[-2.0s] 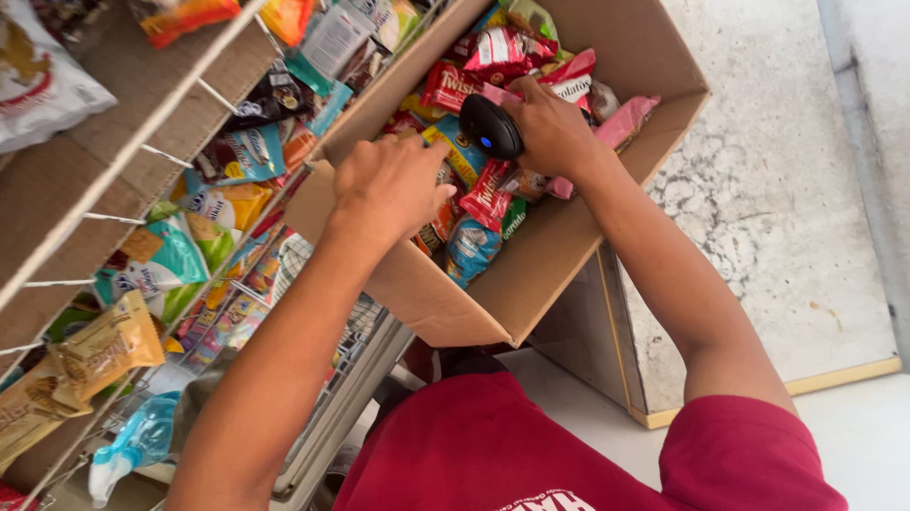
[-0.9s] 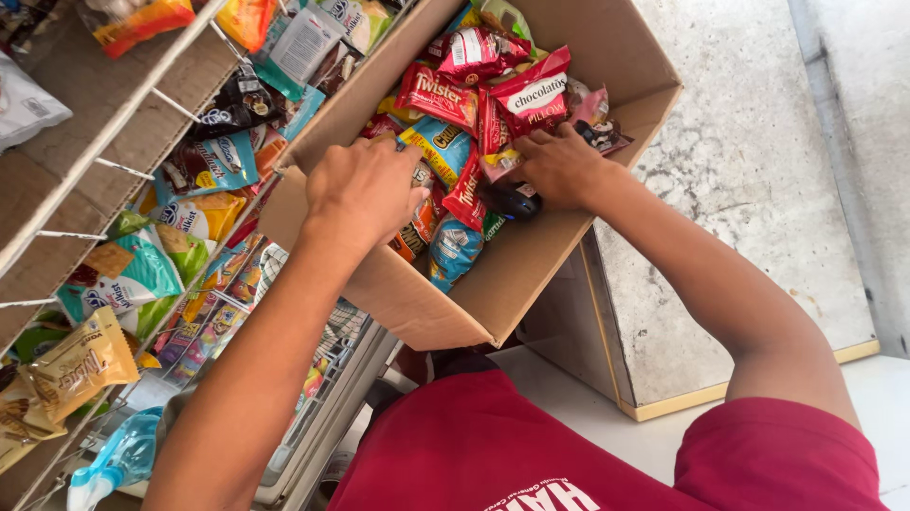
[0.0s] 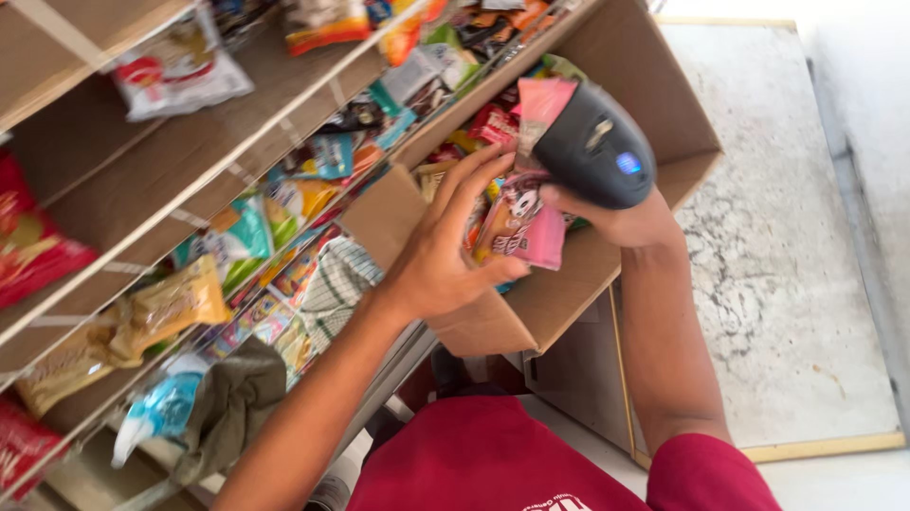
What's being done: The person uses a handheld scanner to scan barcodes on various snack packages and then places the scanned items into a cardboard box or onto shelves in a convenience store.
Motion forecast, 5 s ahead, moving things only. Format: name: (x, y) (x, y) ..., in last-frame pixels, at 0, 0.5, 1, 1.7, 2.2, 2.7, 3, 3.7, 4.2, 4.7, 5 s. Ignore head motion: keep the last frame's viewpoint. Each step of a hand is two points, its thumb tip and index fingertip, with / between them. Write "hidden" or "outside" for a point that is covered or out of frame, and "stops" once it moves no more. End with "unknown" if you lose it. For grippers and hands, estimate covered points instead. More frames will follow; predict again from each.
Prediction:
black handheld barcode scanner: (597, 145) (434, 214) (266, 344) (262, 373) (293, 415) (301, 409) (300, 411) (306, 353) (317, 338) (296, 356) (290, 363)
pink snack packet with panda print: (512, 220) (308, 312) (217, 450) (227, 479) (223, 459) (230, 442) (240, 431) (238, 430) (262, 439) (252, 451) (249, 451)
long pink snack packet: (545, 163) (370, 274) (253, 409) (236, 436) (245, 417) (252, 413) (263, 406) (264, 393) (291, 374) (276, 396) (272, 403)
left hand: (526, 265)/(503, 161) (298, 327)/(260, 256) (248, 441)/(206, 400) (247, 474)/(219, 434) (248, 451)/(233, 428) (257, 447)/(242, 420) (267, 439)/(252, 419) (262, 429)/(247, 407) (250, 417)/(254, 395) (225, 429)/(217, 411) (223, 431)/(231, 408)
right hand: (545, 195)/(543, 145) (371, 287)/(383, 252) (257, 396)/(250, 370) (248, 411)/(249, 395) (297, 446)/(292, 416) (307, 441)/(298, 413) (306, 444)/(298, 417) (299, 387)/(300, 373) (302, 384)/(299, 344) (287, 405)/(284, 373) (281, 412)/(275, 377)

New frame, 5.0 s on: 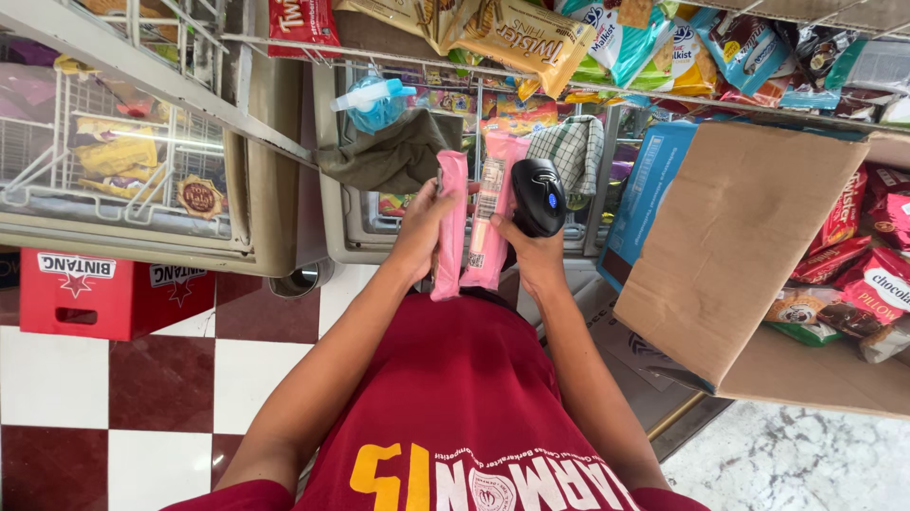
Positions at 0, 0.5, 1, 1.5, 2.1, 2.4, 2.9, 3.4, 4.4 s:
black handheld barcode scanner: (537, 197) (548, 183) (528, 180) (506, 182) (415, 236) (311, 285) (184, 228) (86, 145) outside
pink snack packet with panda print: (449, 224) (452, 205) (448, 212) (448, 219) (340, 219) (274, 231) (154, 231) (48, 176) outside
long pink snack packet: (492, 210) (502, 195) (491, 193) (467, 174) (292, 192) (179, 224) (55, 221) outside outside
left hand: (456, 193)/(464, 182) (441, 169)/(461, 170) (439, 178)/(457, 179) (432, 188)/(467, 182) (313, 218)/(309, 190) (222, 247)/(218, 216) (80, 251)/(106, 217) outside outside
right hand: (493, 222)/(512, 195) (504, 206)/(520, 185) (492, 207)/(504, 194) (480, 208)/(487, 190) (400, 271)/(399, 264) (295, 320)/(304, 314) (165, 262)/(181, 235) (82, 190)/(93, 155) outside

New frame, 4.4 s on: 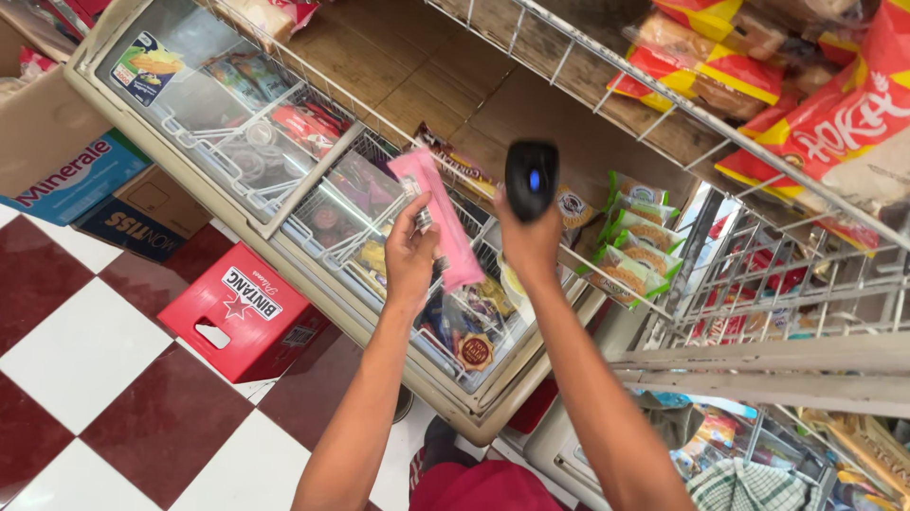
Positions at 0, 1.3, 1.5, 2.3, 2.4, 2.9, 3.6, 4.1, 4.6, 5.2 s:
black handheld barcode scanner: (530, 179) (514, 192) (499, 186) (522, 307) (539, 339) (649, 459) outside outside outside outside
long pink snack packet: (437, 219) (460, 156) (448, 161) (476, 167) (476, 167) hidden hidden hidden hidden hidden
left hand: (439, 229)/(430, 197) (453, 190)/(442, 177) (456, 191)/(444, 177) (499, 293)/(503, 282) (514, 322)/(518, 317) (633, 436)/(631, 434) outside outside outside outside
right hand: (497, 196)/(512, 192) (506, 219)/(519, 197) (491, 205)/(508, 192) (513, 326)/(521, 299) (520, 354)/(530, 339) (619, 454)/(636, 447) outside outside outside outside

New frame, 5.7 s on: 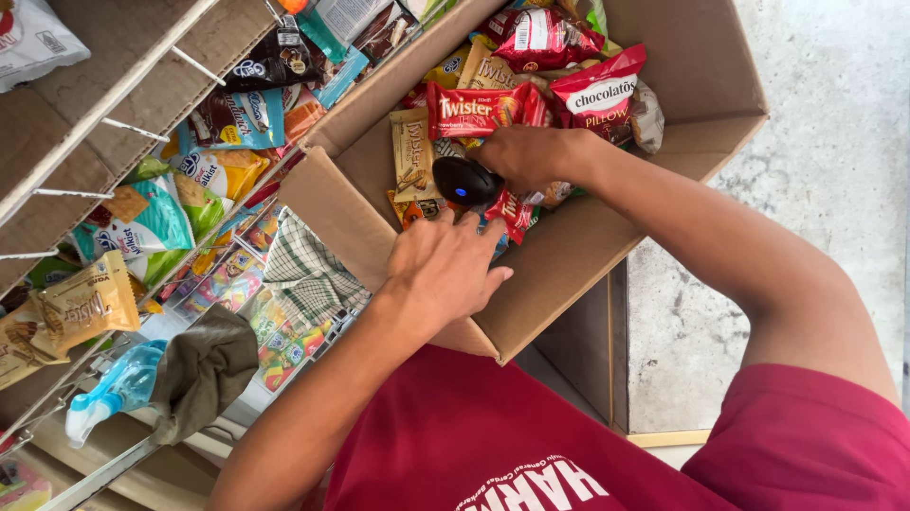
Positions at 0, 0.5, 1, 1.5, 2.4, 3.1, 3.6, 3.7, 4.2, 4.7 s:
black handheld barcode scanner: (465, 180) (468, 195) (457, 200) (530, 74) (224, 413) (200, 471) (220, 463) (217, 466) (223, 479) outside
red Twister wafer packets: (479, 111) (481, 105) (471, 105) (516, 179) (285, 394) (246, 437) (255, 434) (253, 438) (238, 453) (205, 462)
left hand: (507, 273)/(488, 230) (508, 271)/(482, 235) (504, 270)/(474, 243) (514, 242)/(503, 181) (198, 502)/(221, 437) outside/(139, 476) (187, 509)/(204, 481) outside/(199, 490) outside outside
right hand: (507, 186)/(482, 170) (515, 206)/(472, 179) (520, 205)/(479, 188) (512, 163)/(515, 99) (221, 487)/(225, 434) outside/(193, 488) (217, 507)/(214, 477) outside/(211, 484) outside/(223, 495) outside

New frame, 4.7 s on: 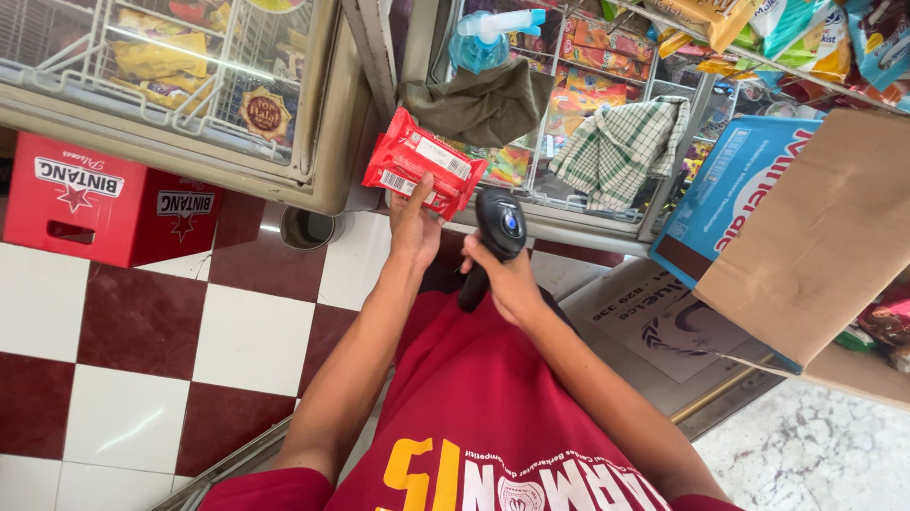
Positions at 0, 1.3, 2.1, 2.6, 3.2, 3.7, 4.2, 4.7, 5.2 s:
black handheld barcode scanner: (499, 226) (523, 186) (486, 210) (467, 226) (523, 169) (522, 140) (516, 24) outside outside
red Twister wafer packets: (424, 166) (437, 195) (404, 187) (412, 188) (451, 177) (442, 133) outside outside outside
left hand: (428, 179)/(411, 161) (413, 194)/(408, 175) (420, 205)/(399, 137) (424, 219)/(420, 147) (431, 200)/(434, 169) (425, 164)/(432, 137) (424, 81)/(396, 6) outside outside
right hand: (469, 244)/(470, 240) (477, 207)/(494, 185) (465, 248)/(471, 236) (452, 267)/(467, 249) (510, 169)/(499, 176) (476, 175)/(491, 127) (457, 50)/(487, 14) outside outside

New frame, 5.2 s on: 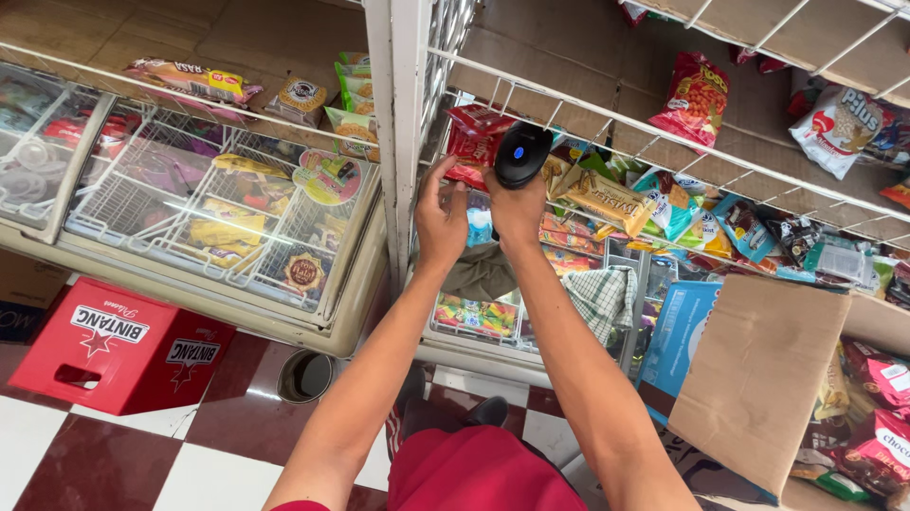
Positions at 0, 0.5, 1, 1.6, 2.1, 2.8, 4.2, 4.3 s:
black handheld barcode scanner: (522, 155) (508, 169) (513, 181) (769, 376) outside (821, 413) (721, 366) (716, 362)
red Twister wafer packets: (476, 143) (476, 131) (431, 225) stops
gold Twister wafer packet: hidden hidden hidden (796, 401) (796, 401) (814, 392) (727, 368) (721, 366)
left hand: (461, 186)/(452, 159) (463, 187)/(456, 155) (475, 200)/(461, 162) (717, 334)/(723, 334) outside (820, 427)/(808, 427) (811, 419)/(808, 414) (812, 419)/(807, 416)
right hand: (486, 170)/(499, 166) (476, 185)/(488, 183) (480, 199)/(494, 197) (723, 389)/(752, 360) outside (822, 442)/(827, 429) (717, 378)/(730, 378) (714, 379)/(730, 378)

